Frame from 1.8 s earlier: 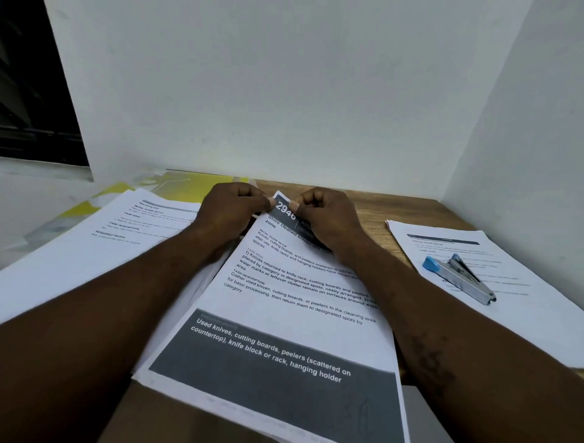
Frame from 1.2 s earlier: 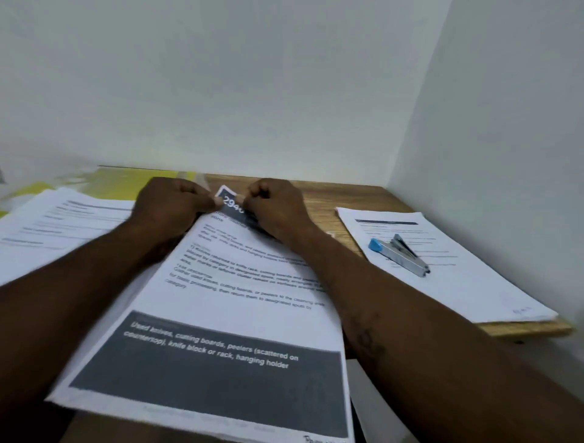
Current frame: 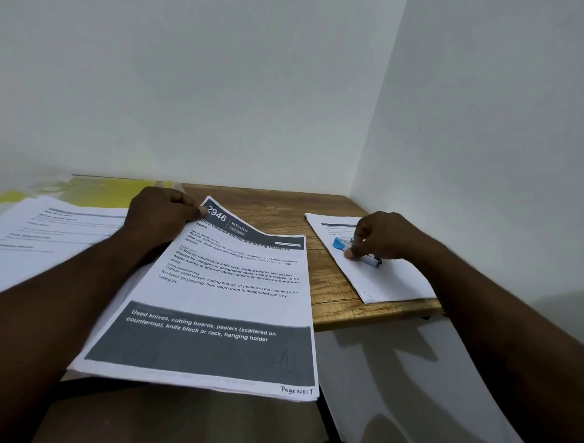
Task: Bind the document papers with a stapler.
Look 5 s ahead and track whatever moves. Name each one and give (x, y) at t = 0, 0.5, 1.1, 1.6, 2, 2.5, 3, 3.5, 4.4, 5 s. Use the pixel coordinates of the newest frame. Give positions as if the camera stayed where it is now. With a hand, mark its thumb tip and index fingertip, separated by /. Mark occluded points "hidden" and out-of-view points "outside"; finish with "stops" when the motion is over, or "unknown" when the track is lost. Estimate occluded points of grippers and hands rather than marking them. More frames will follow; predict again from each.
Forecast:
printed document with dark bands: (224, 292) (227, 298) (235, 300) stops
blue and silver stapler: (357, 252) (353, 220) (238, 207) (221, 205) (220, 201) (221, 194) (223, 194) (223, 193) (223, 193) (220, 199)
left hand: (209, 211)/(201, 213) (205, 209)/(199, 211) (208, 205)/(203, 209) (209, 203)/(206, 205) (208, 200)/(205, 203) (208, 198)/(207, 200) (210, 197)/(207, 199) (211, 196)/(208, 197) (211, 196)/(207, 198) (229, 214)/(221, 187)
right hand: (345, 257)/(360, 248) (345, 213)/(351, 223) (245, 215)/(246, 208) (229, 211)/(219, 185) (231, 206)/(223, 192) (206, 210)/(209, 185) (209, 210)/(210, 191) (210, 210)/(212, 193) (209, 209)/(213, 194) (218, 206)/(215, 204)

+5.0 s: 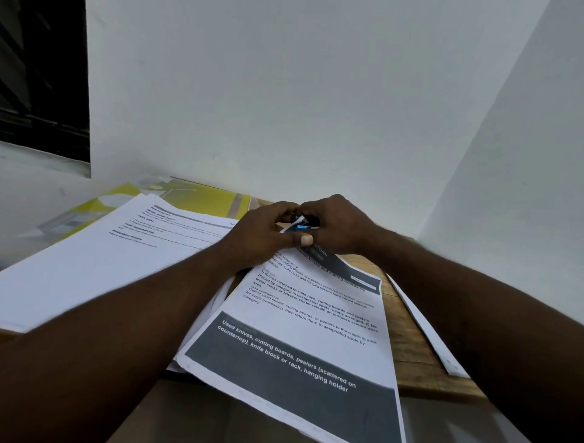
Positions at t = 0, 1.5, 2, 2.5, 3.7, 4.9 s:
blue and silver stapler: (305, 224) (306, 232) (307, 230) (302, 230) (301, 232) (301, 237)
left hand: (311, 241)/(306, 212) (304, 256)/(300, 219) (299, 235)/(290, 224) (290, 228)/(291, 230) (288, 222)/(291, 226) (290, 234)/(292, 238)
right hand: (300, 230)/(296, 227) (294, 238)/(291, 225) (296, 245)/(311, 216) (303, 236)/(310, 223) (300, 235)/(310, 220) (299, 240)/(302, 226)

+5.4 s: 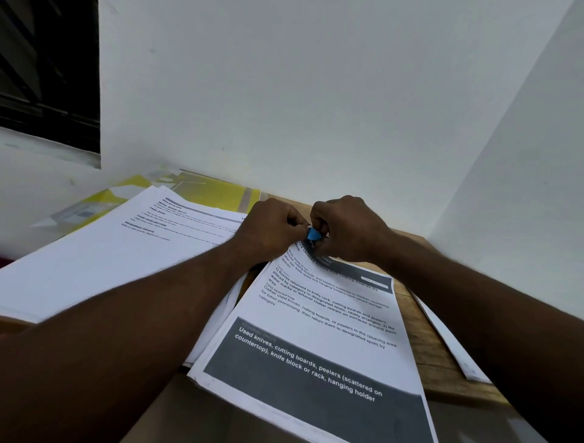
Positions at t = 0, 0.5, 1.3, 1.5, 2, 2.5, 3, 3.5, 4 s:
printed document with dark bands: (319, 334) (325, 336) (324, 326) (323, 324) (314, 324) (314, 322) stops
blue and silver stapler: (316, 235) (316, 237) (320, 230) (320, 231) (328, 238) (331, 249) stops
left hand: (303, 229)/(308, 232) (304, 231)/(307, 233) (309, 227)/(312, 225) (308, 226)/(312, 224) (308, 228)/(313, 224) (307, 239)/(306, 228) (318, 246)/(325, 231) (314, 241)/(317, 230) (317, 238)/(319, 230)
right hand: (313, 244)/(317, 227) (316, 242)/(319, 229) (316, 239)/(325, 217) (315, 241)/(327, 214) (336, 241)/(327, 226) (329, 248)/(328, 230) (337, 247)/(325, 229) (332, 244)/(325, 230) (338, 241)/(327, 232)

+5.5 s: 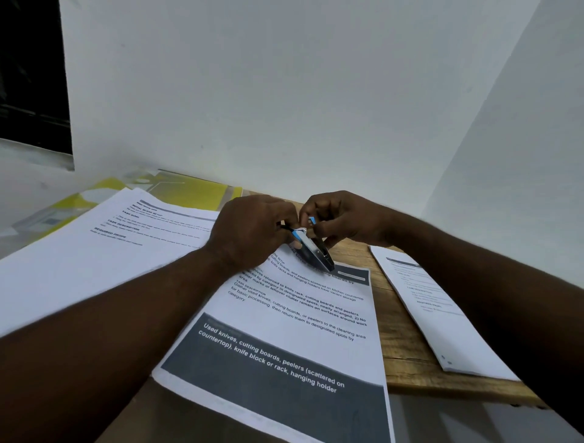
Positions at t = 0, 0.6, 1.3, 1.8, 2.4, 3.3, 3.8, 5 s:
printed document with dark bands: (287, 323) (288, 328) (289, 324) (289, 314) (291, 325) (291, 334) stops
blue and silver stapler: (314, 247) (314, 247) (313, 250) (302, 227) (304, 228) (301, 231) stops
left hand: (294, 234)/(291, 227) (293, 237)/(292, 228) (299, 236)/(296, 234) (291, 224)/(283, 214) (296, 233)/(299, 206) (297, 233)/(289, 220) (298, 234)/(282, 234) (292, 238)/(291, 229)
right hand: (310, 235)/(302, 227) (308, 230)/(302, 228) (306, 237)/(304, 240) (304, 227)/(305, 221) (305, 240)/(297, 223) (299, 243)/(301, 235) (303, 239)/(309, 238) (296, 241)/(298, 225)

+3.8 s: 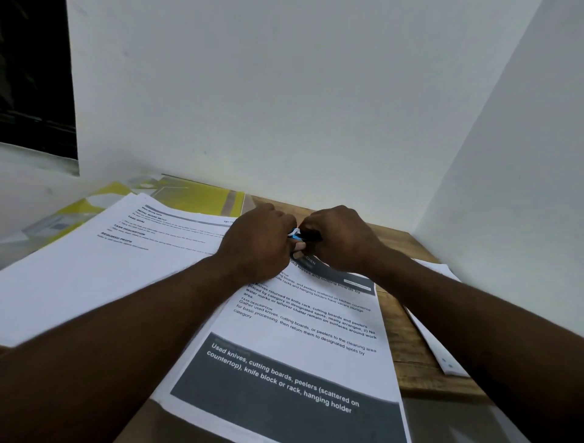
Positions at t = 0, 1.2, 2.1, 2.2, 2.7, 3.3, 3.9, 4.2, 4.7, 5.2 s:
blue and silver stapler: (302, 237) (301, 237) (292, 238) (292, 238) (288, 236) (287, 234) (295, 236) (295, 237) stops
left hand: (300, 239)/(284, 239) (294, 243)/(293, 234) (289, 244)/(283, 248) (287, 243)/(282, 248) (284, 243)/(281, 246) (289, 241)/(281, 243) (283, 235)/(286, 233) (284, 237)/(287, 235) stops
right hand: (305, 244)/(311, 243) (298, 246)/(300, 230) (288, 243)/(292, 229) (288, 243)/(293, 229) (289, 247)/(296, 233) (284, 243)/(285, 221) (296, 244)/(291, 226) (295, 243)/(290, 227) (290, 243)/(291, 232) (291, 243)/(293, 233)

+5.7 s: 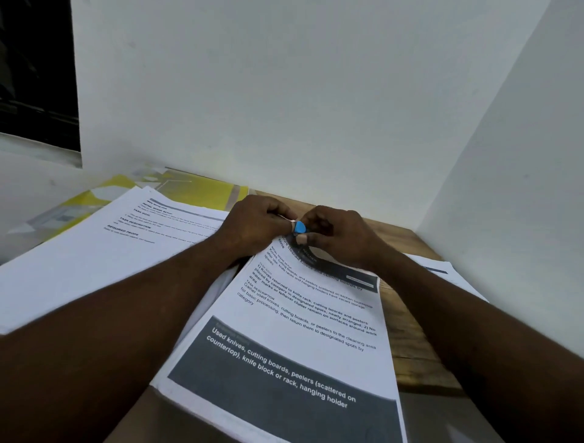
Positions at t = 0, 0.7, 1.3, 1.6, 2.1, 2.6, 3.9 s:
printed document with dark bands: (294, 330) (291, 334) (279, 336) (271, 339) (283, 334) (290, 337) (293, 339)
blue and silver stapler: (302, 228) (296, 237) (300, 245) (298, 244) (305, 246) (304, 250) (302, 251)
left hand: (292, 225)/(293, 219) (282, 235)/(286, 228) (278, 240)/(285, 227) (275, 258)/(273, 258) (289, 247)/(281, 237) (285, 250)/(286, 237) (285, 250)/(290, 245)
right hand: (301, 238)/(303, 227) (302, 246)/(304, 230) (294, 261)/(299, 234) (291, 263)/(297, 230) (298, 259)/(307, 244) (309, 257)/(300, 230) (303, 262)/(302, 244)

